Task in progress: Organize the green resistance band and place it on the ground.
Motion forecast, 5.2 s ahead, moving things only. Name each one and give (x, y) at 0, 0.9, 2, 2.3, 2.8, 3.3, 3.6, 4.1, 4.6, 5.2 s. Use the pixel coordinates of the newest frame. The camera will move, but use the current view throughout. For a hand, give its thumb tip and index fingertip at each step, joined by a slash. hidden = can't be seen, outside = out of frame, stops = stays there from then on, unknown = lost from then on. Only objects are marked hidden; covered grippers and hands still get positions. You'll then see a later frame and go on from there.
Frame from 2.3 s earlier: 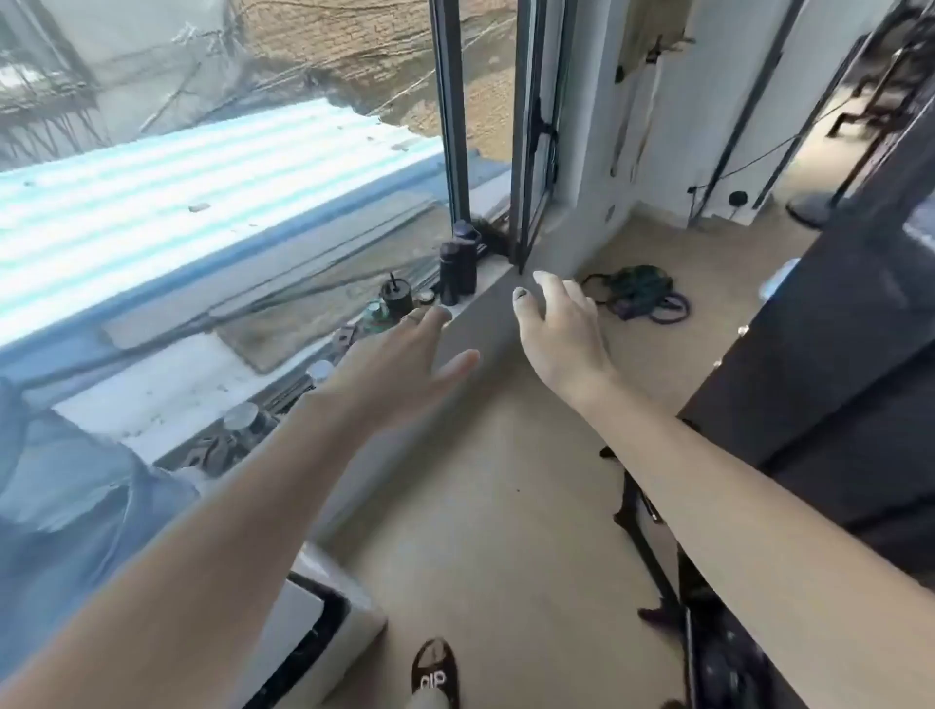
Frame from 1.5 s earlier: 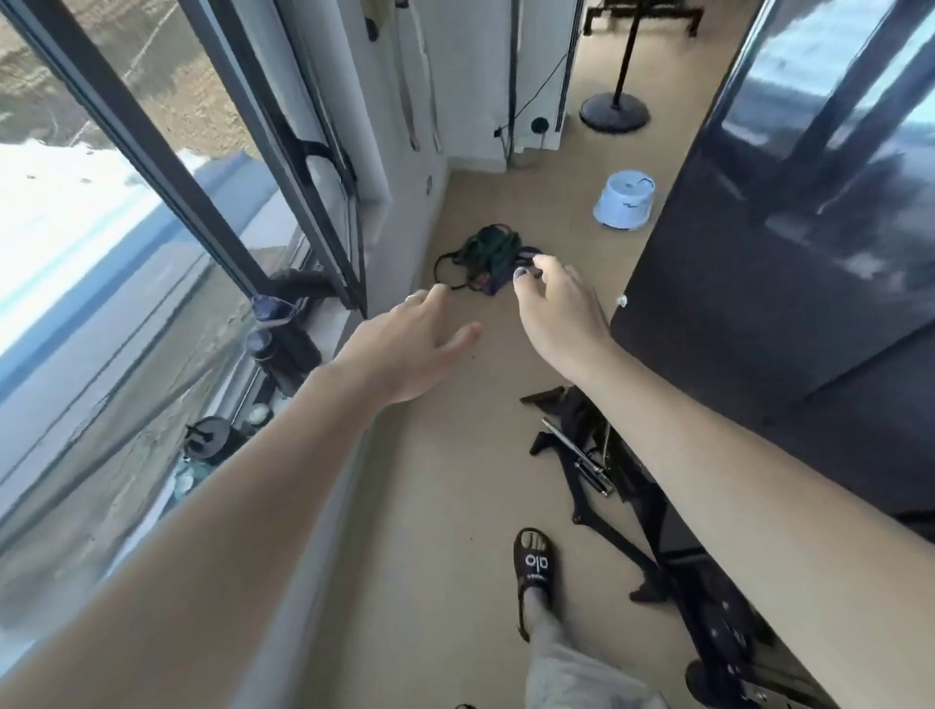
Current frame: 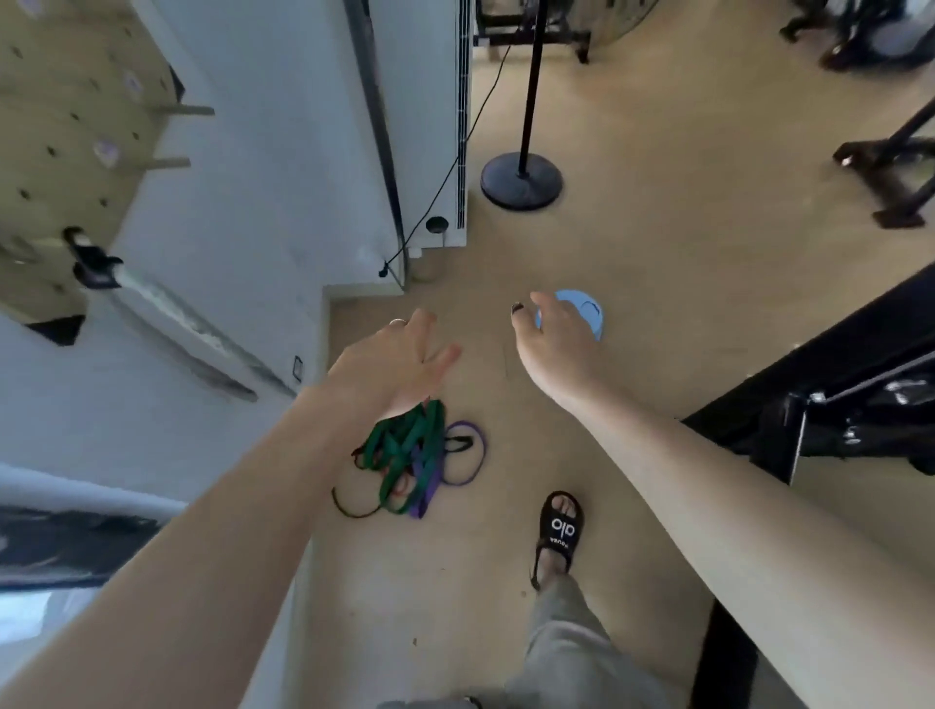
green resistance band: (405, 446) (405, 446) (405, 446) (405, 446) (408, 441) (411, 416) (416, 396) (417, 363) (413, 373) (404, 363)
left hand: (455, 339)/(432, 317) (440, 179)/(417, 190) (411, 347)/(409, 362) (435, 389)/(428, 401) (438, 399)/(429, 408) (436, 390)/(411, 397) (442, 367)/(425, 376) (441, 331)/(427, 336) (432, 339)/(429, 340) (431, 326)/(423, 332)
right hand: (523, 306)/(531, 307) (475, 157)/(479, 170) (399, 334)/(391, 340) (432, 387)/(420, 392) (438, 403)/(433, 402) (429, 383)/(425, 380) (439, 366)/(434, 359) (428, 329)/(432, 316) (424, 329)/(414, 333) (406, 320)/(396, 315)

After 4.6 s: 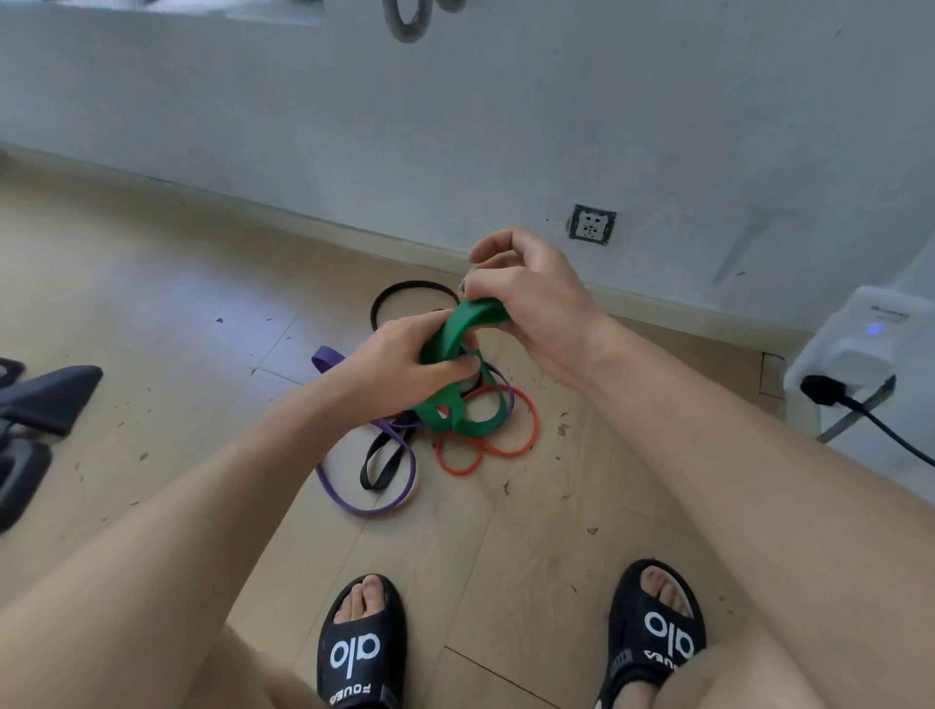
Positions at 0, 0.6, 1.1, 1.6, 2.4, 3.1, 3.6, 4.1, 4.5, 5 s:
green resistance band: (459, 344) (493, 335) (471, 360) (459, 318) (456, 345) (443, 303) (453, 291) (446, 302) (458, 271) (448, 350)
left hand: (472, 358)/(474, 350) (515, 366)/(493, 330) (508, 343)/(501, 314) (472, 353)/(462, 304) (468, 365)/(458, 329) (453, 371)/(436, 339) (441, 335)/(445, 296) (446, 364)/(448, 334) (465, 352)/(434, 327) (445, 341)/(434, 314)
right hand: (468, 294)/(470, 269) (546, 288)/(563, 259) (493, 251)/(482, 255) (428, 236)/(439, 237) (423, 242)/(428, 288) (406, 232)/(438, 244) (447, 274)/(447, 310) (414, 263)/(446, 304) (497, 217)/(535, 261) (422, 264)/(464, 311)

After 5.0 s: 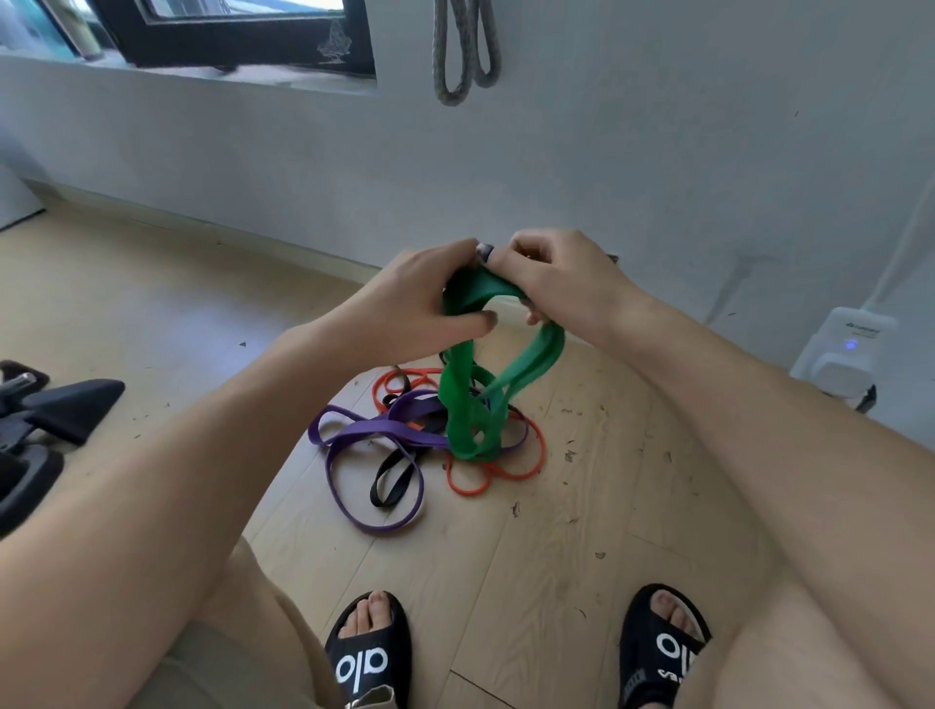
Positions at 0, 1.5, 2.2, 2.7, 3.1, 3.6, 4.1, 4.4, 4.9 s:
green resistance band: (475, 351) (459, 320) (493, 303) (463, 385) (475, 314) (473, 371) (489, 274) (497, 276) (440, 392)
left hand: (487, 317)/(480, 293) (454, 373)/(464, 345) (426, 318)/(440, 325) (456, 313)/(459, 316) (476, 364)/(457, 339) (483, 346)/(478, 309) (446, 348)/(452, 332) (446, 348)/(438, 325) (471, 323)/(439, 318)
right hand: (476, 246)/(506, 291) (465, 269)/(484, 262) (527, 330)/(538, 310) (476, 367)/(475, 333) (518, 327)/(503, 321) (504, 322)/(516, 311) (532, 279)/(549, 272) (552, 265)/(566, 273) (497, 364)/(494, 337)

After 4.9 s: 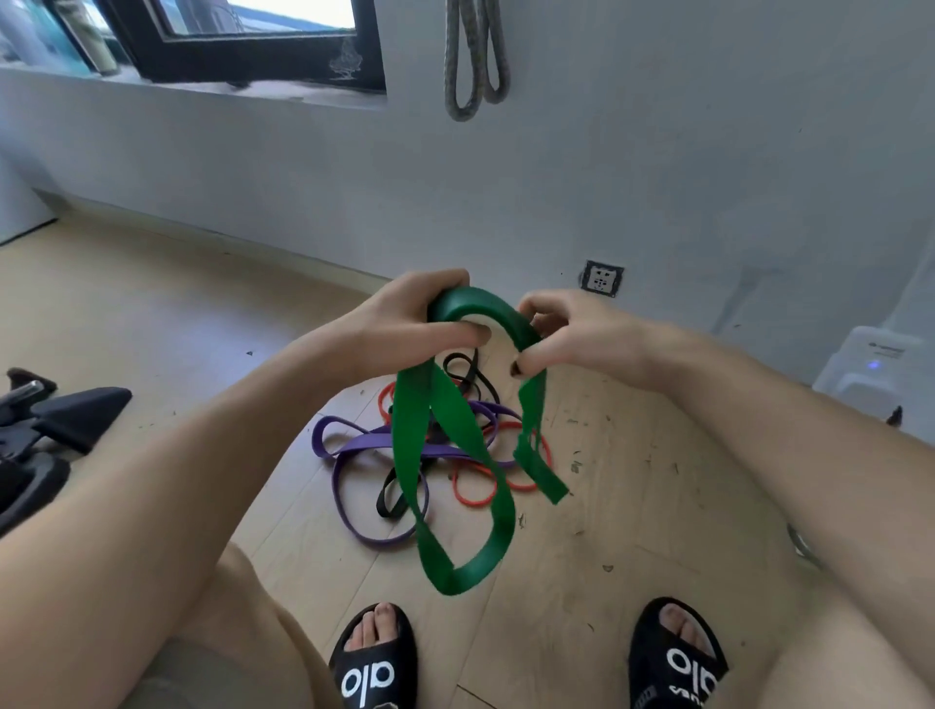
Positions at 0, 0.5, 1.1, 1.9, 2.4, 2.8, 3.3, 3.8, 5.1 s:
green resistance band: (453, 402) (464, 349) (501, 337) (493, 337) (505, 334) (509, 343) (493, 391) (480, 361) (513, 361)
left hand: (484, 333)/(453, 328) (474, 393)/(469, 364) (503, 369)/(481, 340) (482, 307)/(487, 355) (482, 325)/(484, 343) (479, 334)/(489, 355) (482, 315)/(509, 320) (491, 301)/(492, 334) (491, 310)/(510, 337)
right hand: (510, 374)/(506, 348) (513, 324)/(509, 309) (514, 291)/(515, 354) (524, 283)/(558, 309) (545, 282)/(568, 304) (531, 305)/(534, 333) (498, 295)/(524, 321) (529, 280)/(552, 306) (573, 266)/(574, 284)

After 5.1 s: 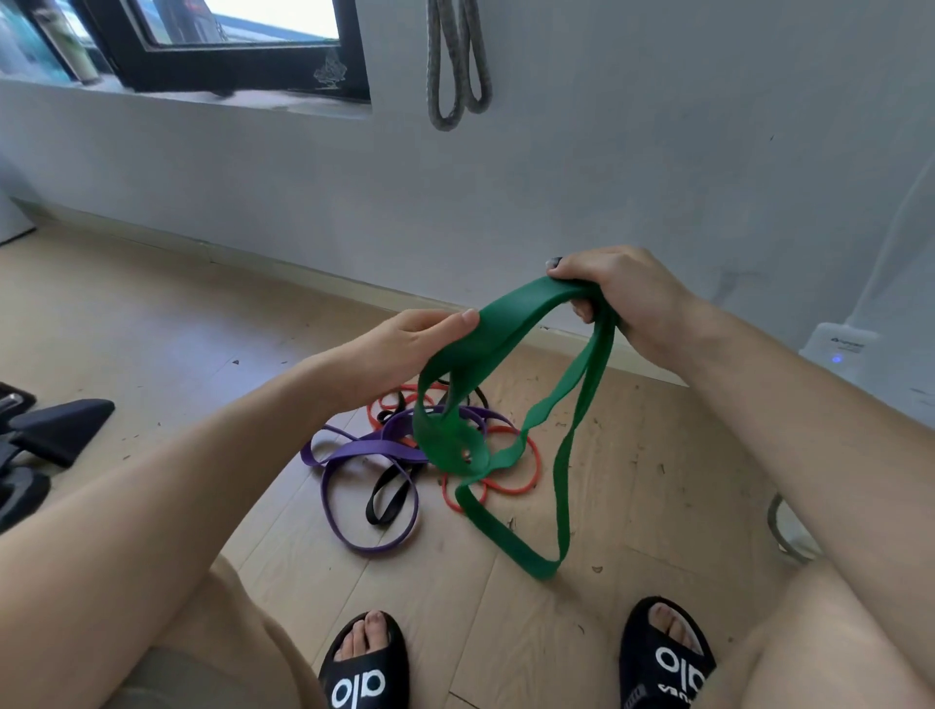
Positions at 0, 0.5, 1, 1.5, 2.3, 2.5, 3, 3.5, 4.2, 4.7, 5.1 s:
green resistance band: (497, 365) (494, 389) (493, 391) (505, 394) (511, 362) (509, 385) (517, 376) (516, 374) (524, 373) (539, 362) (537, 377)
left hand: (474, 316)/(494, 343) (494, 339)/(491, 359) (476, 332)/(474, 362) (479, 343)/(483, 367) (454, 336)/(486, 322) (468, 342)/(486, 333) (461, 376)/(480, 345) (458, 398)/(456, 360) (438, 360)/(431, 357) (449, 368)/(453, 348) (430, 387)/(421, 392)
right hand: (553, 272)/(555, 290) (479, 325)/(489, 367) (490, 323)/(497, 350) (512, 307)/(513, 326) (530, 302)/(530, 314) (502, 321)/(499, 342) (521, 288)/(565, 320) (525, 297)/(564, 324) (522, 285)/(528, 318) (549, 269)/(550, 303) (569, 255)/(582, 295)

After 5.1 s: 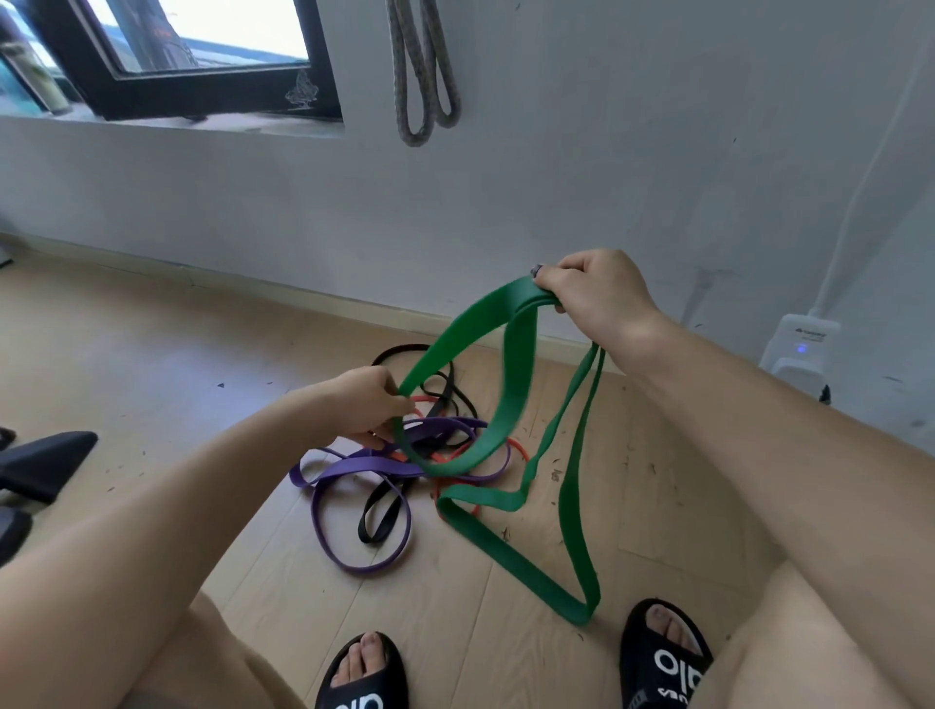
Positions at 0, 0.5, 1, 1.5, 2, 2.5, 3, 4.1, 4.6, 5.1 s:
green resistance band: (516, 387) (521, 382) (530, 430) (508, 416) (492, 435) (465, 414) (497, 442) (503, 450) (463, 442) (469, 398)
left hand: (412, 403)/(402, 409) (387, 327)/(398, 348) (429, 443)/(431, 372) (474, 384)/(483, 356) (439, 338)/(437, 333) (434, 434)/(445, 389) (452, 366)/(451, 355) (462, 393)/(473, 359) (444, 358)/(447, 341) (454, 425)/(460, 390)
right hand: (539, 266)/(555, 304) (559, 298)/(575, 314) (498, 334)/(514, 359) (493, 386)/(489, 368) (506, 415)/(505, 385) (476, 372)/(461, 328) (502, 398)/(487, 356) (484, 372)/(466, 321) (504, 432)/(490, 395) (473, 368)/(458, 328)

